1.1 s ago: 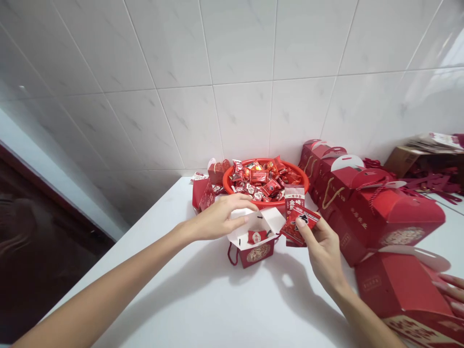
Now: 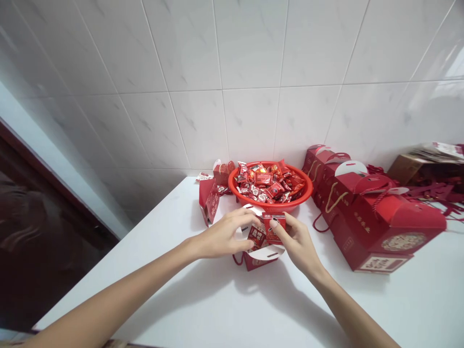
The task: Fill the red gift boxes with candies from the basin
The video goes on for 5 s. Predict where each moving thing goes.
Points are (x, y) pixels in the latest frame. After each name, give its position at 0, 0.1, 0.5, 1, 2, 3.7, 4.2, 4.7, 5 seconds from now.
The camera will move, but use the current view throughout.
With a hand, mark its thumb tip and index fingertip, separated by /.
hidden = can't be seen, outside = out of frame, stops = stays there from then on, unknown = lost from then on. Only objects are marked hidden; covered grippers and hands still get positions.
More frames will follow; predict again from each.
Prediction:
bunch of red candy packets: (267, 230) (268, 230) (289, 221) (266, 234) (268, 239) (261, 243) (256, 240) hidden hidden
left hand: (255, 243)/(264, 228) (258, 241)/(267, 232) (262, 238)/(262, 247) (259, 232)/(264, 237) (263, 249)/(279, 237) (262, 235)/(268, 243) (240, 216)/(249, 209) (250, 238)/(250, 202) (257, 244)/(250, 202)
right hand: (271, 220)/(266, 223) (274, 219)/(270, 221) (286, 213)/(281, 215) (272, 222)/(267, 217) (281, 229)/(276, 222) (280, 227)/(282, 209) (271, 236)/(262, 233) (267, 241)/(266, 223) (278, 247)/(277, 233)

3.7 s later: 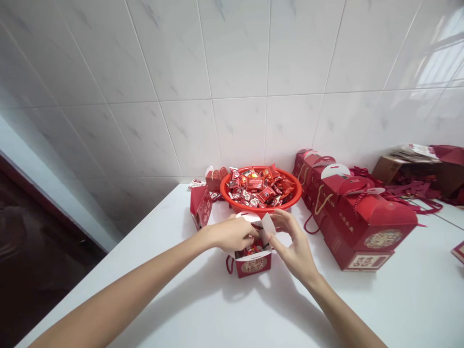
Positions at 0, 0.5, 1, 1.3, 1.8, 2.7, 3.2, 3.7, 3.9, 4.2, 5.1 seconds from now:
red gift box with cord handles: (252, 253) (251, 251) (249, 250) (251, 254) (267, 294) outside (411, 252) stops
red paper gift bag with gold characters: (200, 206) (200, 206) (200, 206) (200, 206) (200, 206) (200, 206) (200, 206) (203, 207) (211, 225) (253, 273) (257, 260)
left hand: (253, 241)/(259, 249) (230, 222)/(240, 215) (242, 244)/(241, 208) (248, 249)/(241, 208) (259, 272)/(261, 268) (240, 230)/(247, 229) (195, 193)/(195, 188) (192, 210)/(195, 197) (205, 201)/(205, 191) (252, 228)/(253, 218) (274, 187)/(280, 178)
right hand: (270, 232)/(272, 213) (261, 241)/(253, 239) (256, 246)/(256, 228) (267, 252)/(267, 238) (276, 294)/(277, 273) outside (410, 258)/(406, 260) (405, 274)/(414, 264) (325, 261)/(325, 247) (263, 284)/(264, 234) (294, 231)/(281, 222)

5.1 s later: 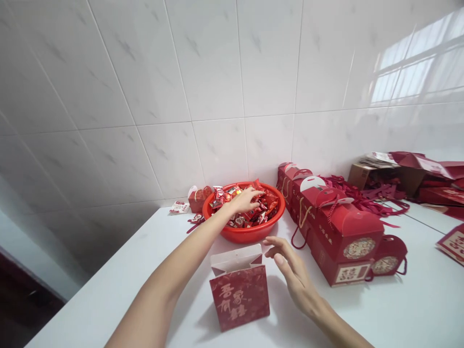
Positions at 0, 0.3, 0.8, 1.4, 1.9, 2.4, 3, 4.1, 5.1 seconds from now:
red polka-dot candy packet: hidden hidden (249, 198) (266, 220) (274, 237) (283, 241) (285, 233) (285, 244) (289, 241)
dark red candy packet with gold print: hidden hidden hidden hidden hidden hidden hidden (268, 210) (256, 230)
left hand: (258, 205)/(263, 194) (265, 209)/(270, 197) (253, 203)/(255, 191) (268, 217)/(268, 205) (279, 229)/(280, 224) (285, 234)/(279, 253) (284, 246)/(280, 255) (270, 212)/(265, 214) (254, 221)/(243, 232)
right hand: (276, 253)/(265, 243) (276, 252)/(266, 243) (270, 254)/(263, 248) (275, 241)/(270, 233) (278, 239)/(274, 241) (290, 245)/(288, 238) (283, 237)/(280, 232) (283, 235)/(281, 237) (289, 235)/(285, 229)

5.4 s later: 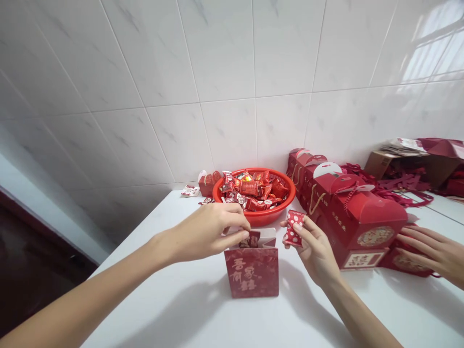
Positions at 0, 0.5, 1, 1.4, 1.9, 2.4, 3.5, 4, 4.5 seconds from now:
red paper gift bag with gold characters: (252, 268) (252, 268) (252, 268) (252, 268) (251, 265) (251, 264) (261, 254) stops
red polka-dot candy packet: (294, 229) (291, 230) (292, 226) (241, 243) hidden hidden hidden hidden hidden
left hand: (246, 232)/(249, 238) (256, 235)/(274, 222) (240, 241)/(249, 243) (249, 254)/(256, 233) (239, 203)/(244, 205) (242, 214)/(241, 211) (233, 188)/(236, 184) (259, 194)/(267, 186) (260, 199)/(263, 197)
right hand: (293, 222)/(288, 219) (289, 226)/(286, 222) (291, 223)/(291, 219) (260, 245)/(255, 233) (263, 251)/(261, 243) (263, 253)/(261, 243) (269, 241)/(268, 242) stops

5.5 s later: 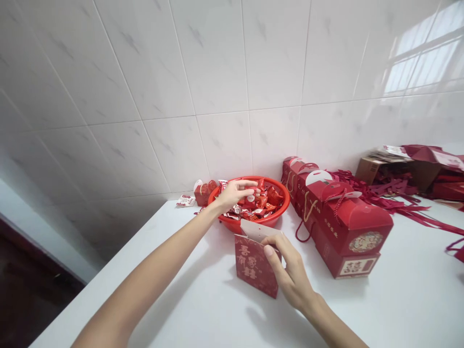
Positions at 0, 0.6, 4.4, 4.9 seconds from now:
red paper gift bag with gold characters: (257, 262) (258, 267) (406, 259) (406, 259)
left hand: (258, 191)/(260, 186) (258, 238)/(266, 223) unknown
right hand: (269, 246)/(262, 254) (269, 246)/(268, 257) (311, 290)/(307, 293) (301, 293)/(297, 297)

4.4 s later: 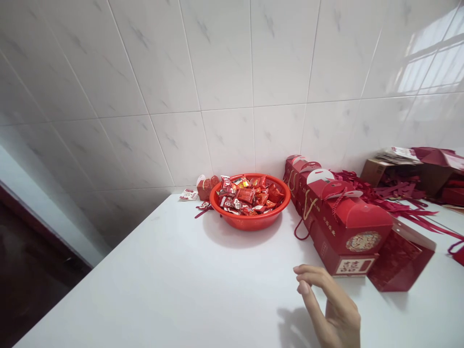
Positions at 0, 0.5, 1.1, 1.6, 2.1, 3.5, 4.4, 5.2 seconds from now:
red gift box without handles: hidden hidden (195, 244) (226, 258) (234, 248) (230, 267) (238, 264) (239, 262)
red gift box with cord handles: hidden hidden (162, 224) (188, 241) stops
right hand: (304, 284)/(300, 286) (294, 286)/(289, 288) (221, 288)/(237, 244) (220, 298)/(228, 238) (238, 250)/(240, 234) (243, 254)/(244, 235) (252, 244)/(254, 246) (260, 232)/(258, 238)

